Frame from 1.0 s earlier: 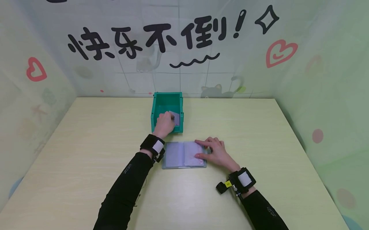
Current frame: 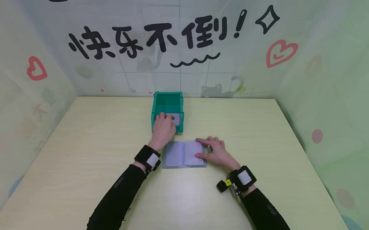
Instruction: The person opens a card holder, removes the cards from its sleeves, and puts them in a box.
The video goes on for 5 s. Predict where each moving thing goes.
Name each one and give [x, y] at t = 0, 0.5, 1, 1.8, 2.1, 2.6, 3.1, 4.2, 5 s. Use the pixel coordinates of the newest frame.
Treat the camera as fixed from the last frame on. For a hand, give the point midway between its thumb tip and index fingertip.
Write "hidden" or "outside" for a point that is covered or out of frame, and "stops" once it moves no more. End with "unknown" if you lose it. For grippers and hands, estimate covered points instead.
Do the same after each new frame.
left hand: [172, 123] [179, 150] [178, 147] [173, 145] [171, 146] [173, 143] [184, 146] stops
right hand: [193, 146] [193, 146] [191, 144] [185, 149] [191, 146] stops

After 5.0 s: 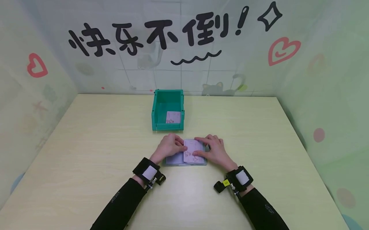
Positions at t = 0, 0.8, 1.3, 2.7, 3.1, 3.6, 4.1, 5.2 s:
pink patterned card: [191, 151] [182, 150] [176, 147] [173, 111] [175, 115] [175, 116] stops
left hand: [183, 146] [175, 143] [170, 139] [168, 111] [171, 118] [172, 123] [172, 122] [179, 148]

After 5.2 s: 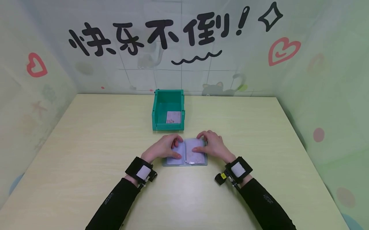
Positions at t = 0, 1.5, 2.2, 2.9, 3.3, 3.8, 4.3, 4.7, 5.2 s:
pink patterned card: hidden [195, 151] [195, 151] [194, 151] [193, 151] [191, 151] [189, 151] [185, 151] [177, 148]
left hand: [180, 148] [175, 145] [180, 141] [184, 144] [184, 145] [183, 144] [183, 144] [179, 143] [173, 139]

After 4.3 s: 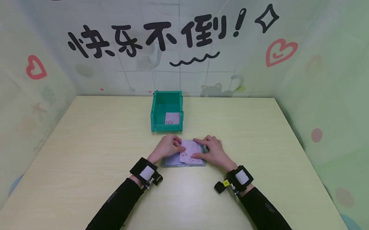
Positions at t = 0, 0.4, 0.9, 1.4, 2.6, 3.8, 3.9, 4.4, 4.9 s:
pink patterned card: [188, 151] [184, 152] [176, 148] [170, 129] [173, 116] [173, 119] stops
left hand: [181, 145] [178, 144] [171, 140] [164, 123] [169, 114] [173, 124] [174, 129] [180, 151] [181, 151]

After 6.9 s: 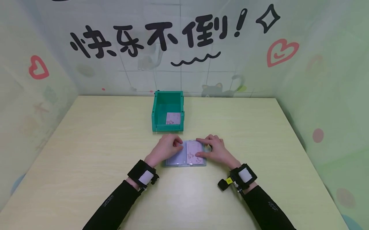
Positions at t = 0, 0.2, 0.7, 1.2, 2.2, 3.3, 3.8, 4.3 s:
pink patterned card: [194, 152] [194, 152] [193, 152] [192, 152] [185, 151] [171, 120] [172, 116] [174, 115]
left hand: [180, 144] [183, 144] [183, 145] [183, 145] [178, 144] [165, 118] [166, 115] [168, 114]

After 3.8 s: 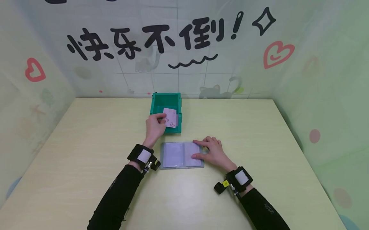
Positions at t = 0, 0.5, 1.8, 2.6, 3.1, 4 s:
left hand: [164, 117] [166, 116] [170, 124] [178, 151] [179, 151] [177, 146]

